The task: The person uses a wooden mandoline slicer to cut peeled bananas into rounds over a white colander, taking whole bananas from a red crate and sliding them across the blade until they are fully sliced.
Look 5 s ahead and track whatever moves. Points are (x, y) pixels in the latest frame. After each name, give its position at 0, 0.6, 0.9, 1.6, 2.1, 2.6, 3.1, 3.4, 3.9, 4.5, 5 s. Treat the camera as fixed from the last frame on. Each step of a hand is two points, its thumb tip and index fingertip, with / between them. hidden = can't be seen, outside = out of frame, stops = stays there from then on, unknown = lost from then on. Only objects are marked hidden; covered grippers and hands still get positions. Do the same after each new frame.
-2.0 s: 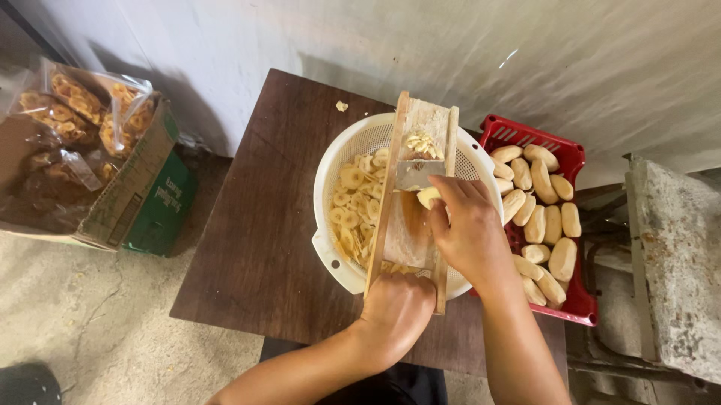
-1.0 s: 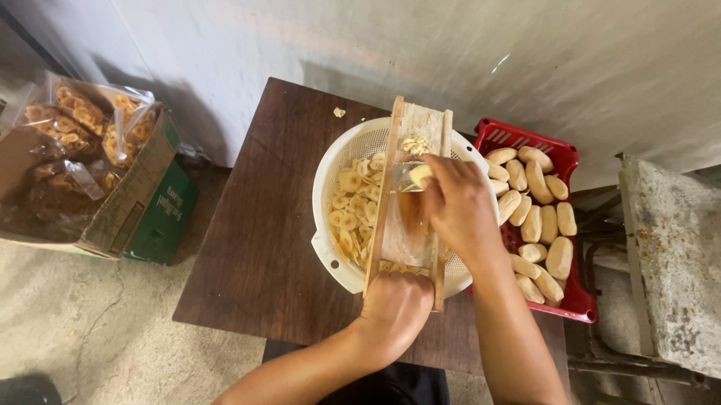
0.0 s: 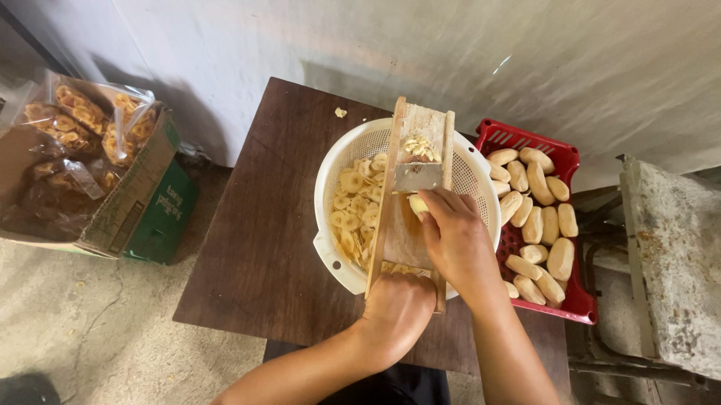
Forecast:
peeled banana piece: (418, 205) (416, 180) (421, 174) (417, 168) (428, 205) (415, 165) (427, 206) (420, 183) (433, 176) (415, 170) (430, 197)
right hand: (425, 216)/(423, 190) (424, 191)/(417, 170) (427, 176)/(426, 151) (428, 177)/(422, 156) (437, 213)/(435, 188) (422, 171)/(419, 151) (437, 212)/(434, 190) (431, 189)/(422, 172) (441, 180)/(445, 160) (421, 175)/(418, 158) (437, 200)/(437, 180)

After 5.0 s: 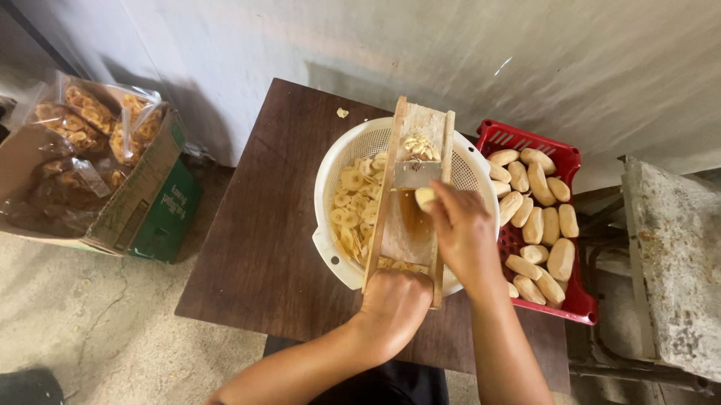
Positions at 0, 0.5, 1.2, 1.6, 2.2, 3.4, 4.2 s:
peeled banana piece: (425, 197) (410, 164) (418, 195) (411, 163) (414, 194) (415, 209) (419, 166)
right hand: (432, 200)/(431, 179) (415, 168)/(412, 153) (425, 201)/(423, 184) (417, 167)/(415, 150) (421, 200)/(419, 183) (422, 213)/(420, 193) (427, 172)/(431, 155)

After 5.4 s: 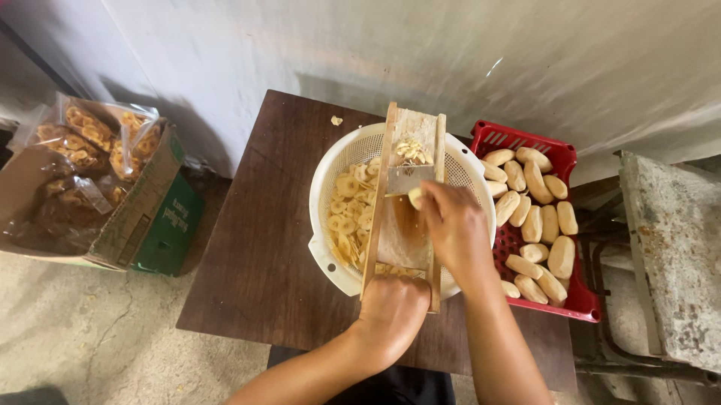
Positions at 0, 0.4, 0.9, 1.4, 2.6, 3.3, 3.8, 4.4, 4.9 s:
peeled banana piece: (416, 197) (406, 192) (402, 170) (406, 198) (406, 187) (416, 189) (403, 175) (415, 177) (408, 188)
right hand: (425, 198)/(426, 183) (409, 196)/(410, 186) (407, 167)/(408, 154) (409, 201)/(412, 188) (409, 191)/(410, 180) (419, 193)/(421, 181) (411, 181)/(406, 168) (418, 182)/(420, 164) (416, 193)/(413, 178)

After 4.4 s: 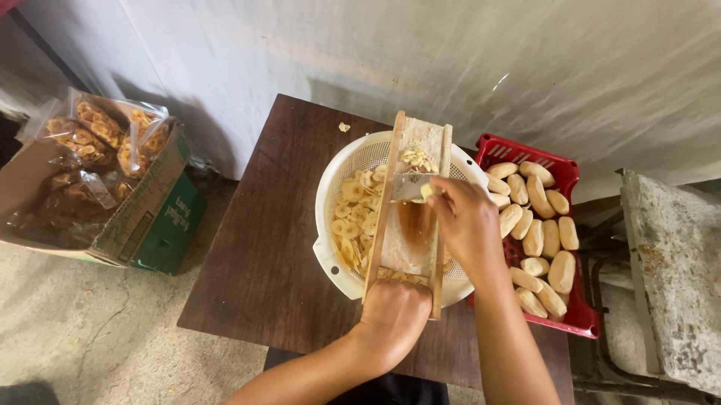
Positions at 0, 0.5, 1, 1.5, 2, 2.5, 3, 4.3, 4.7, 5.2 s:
peeled banana piece: (428, 191) (420, 202) (428, 197) (420, 196) (418, 206) (413, 178) (420, 210) (422, 205) (414, 174) (428, 194)
right hand: (430, 197)/(433, 178) (427, 207)/(425, 191) (433, 205)/(436, 189) (424, 200)/(427, 187) (426, 207)/(423, 197) (420, 178)/(422, 168) (425, 216)/(427, 204) (426, 209)/(428, 197) (418, 179)/(418, 171) (430, 198)/(437, 183)

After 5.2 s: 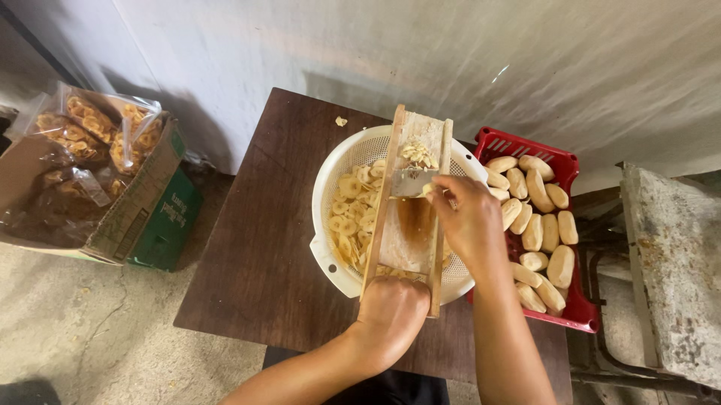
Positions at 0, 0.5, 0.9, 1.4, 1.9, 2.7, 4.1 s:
peeled banana piece: (428, 189) (422, 193) (431, 188) (425, 197) (418, 189) (424, 188) (414, 174)
right hand: (431, 194)/(438, 178) (425, 199)/(427, 187) (435, 193)/(440, 175) (430, 201)/(428, 190) (422, 189)/(422, 180) (427, 189)/(433, 177) (415, 177)/(424, 168)

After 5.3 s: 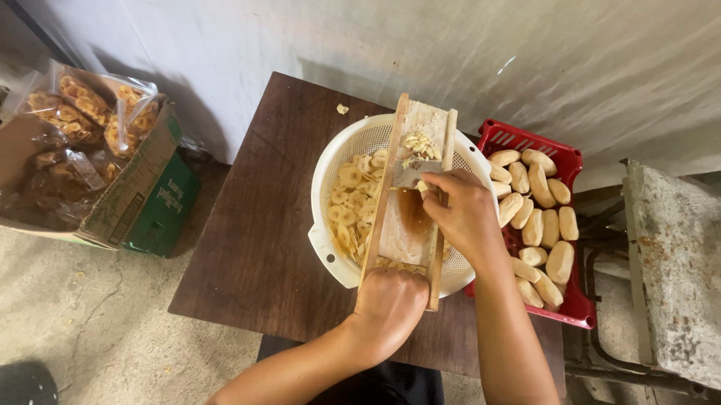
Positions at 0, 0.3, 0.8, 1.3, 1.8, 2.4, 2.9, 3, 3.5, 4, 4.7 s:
peeled banana piece: (424, 186) (421, 189) (430, 183) (422, 191) (421, 204) (419, 185) (418, 185) (416, 176) (425, 176) (428, 192) (435, 195)
right hand: (427, 197)/(426, 174) (426, 200)/(420, 179) (434, 192)/(433, 167) (427, 196)/(425, 182) (425, 212)/(426, 193) (424, 190)/(424, 179) (419, 180)/(429, 177) (414, 173)/(428, 170) (427, 184)/(433, 159) (432, 201)/(429, 182) (436, 201)/(439, 185)

